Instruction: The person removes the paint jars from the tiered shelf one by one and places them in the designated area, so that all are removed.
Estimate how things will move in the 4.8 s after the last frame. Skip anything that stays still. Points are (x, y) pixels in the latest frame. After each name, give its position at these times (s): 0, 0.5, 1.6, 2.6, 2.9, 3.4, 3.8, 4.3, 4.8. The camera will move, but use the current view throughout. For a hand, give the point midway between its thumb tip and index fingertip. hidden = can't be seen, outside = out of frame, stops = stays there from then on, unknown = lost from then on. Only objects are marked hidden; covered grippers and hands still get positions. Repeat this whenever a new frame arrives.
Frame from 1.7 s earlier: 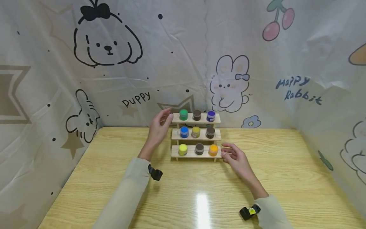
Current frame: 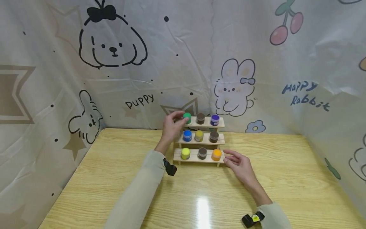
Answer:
green paint jar: (187, 118) (186, 118) (161, 130) (160, 148) stops
left hand: (187, 115) (185, 116) (160, 129) (160, 145) (160, 145) (158, 139) (165, 133) (178, 123) (192, 116)

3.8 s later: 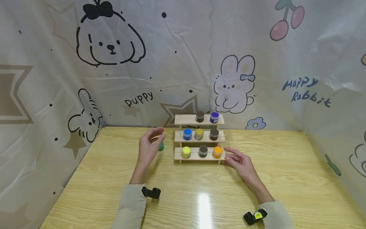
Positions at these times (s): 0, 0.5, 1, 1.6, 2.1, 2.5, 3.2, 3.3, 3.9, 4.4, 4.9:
dark brown paint jar: (200, 116) (200, 116) (200, 116) (199, 116) (199, 117) (196, 117) (179, 120) (175, 121) (161, 133) (153, 137) (146, 142)
left hand: (164, 131) (178, 121) (192, 114) (199, 114) (199, 114) (196, 115) (179, 119) (175, 120) (160, 131) (153, 136) (147, 139)

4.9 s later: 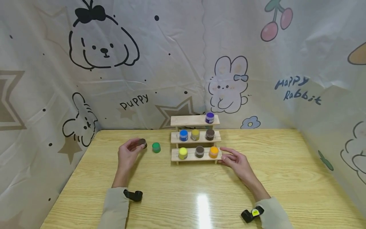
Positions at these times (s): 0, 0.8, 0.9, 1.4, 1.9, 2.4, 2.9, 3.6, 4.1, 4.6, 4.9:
left hand: (143, 141) (142, 145) (142, 145) (143, 143) (149, 137) (166, 132) (182, 123) (202, 115) (209, 115) stops

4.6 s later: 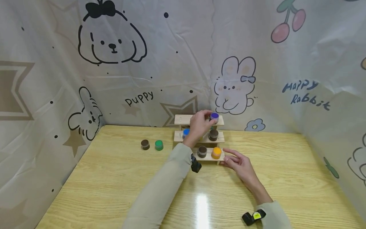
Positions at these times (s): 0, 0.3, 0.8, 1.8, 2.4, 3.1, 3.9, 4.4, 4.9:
purple paint jar: (214, 118) (214, 118) (208, 117) (171, 118) (148, 127) (131, 134) (132, 144) stops
left hand: (214, 115) (214, 116) (208, 115) (172, 117) (150, 126) (132, 133) (133, 142) (132, 137) (136, 127)

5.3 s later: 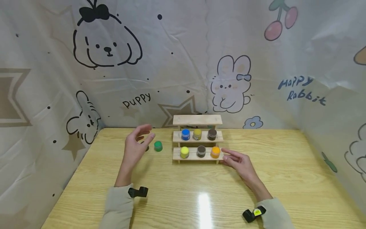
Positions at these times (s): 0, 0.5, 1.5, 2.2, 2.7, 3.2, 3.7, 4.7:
blue paint jar: (185, 134) (185, 134) (186, 134) (184, 135) (177, 140) (169, 146) (162, 152) (156, 157)
left hand: (154, 130) (170, 133) (185, 132) (184, 134) (178, 138) (171, 144) (162, 149) (157, 155)

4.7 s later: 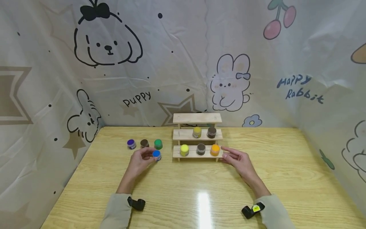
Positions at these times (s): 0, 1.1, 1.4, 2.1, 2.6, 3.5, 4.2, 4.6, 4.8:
mustard yellow paint jar: (197, 132) (197, 132) (197, 132) (197, 132) (197, 132) (197, 132) (189, 131) (181, 133) (177, 136)
left hand: (157, 153) (161, 145) (168, 143) (184, 135) (194, 129) (197, 130) (190, 130) (182, 132) (178, 134)

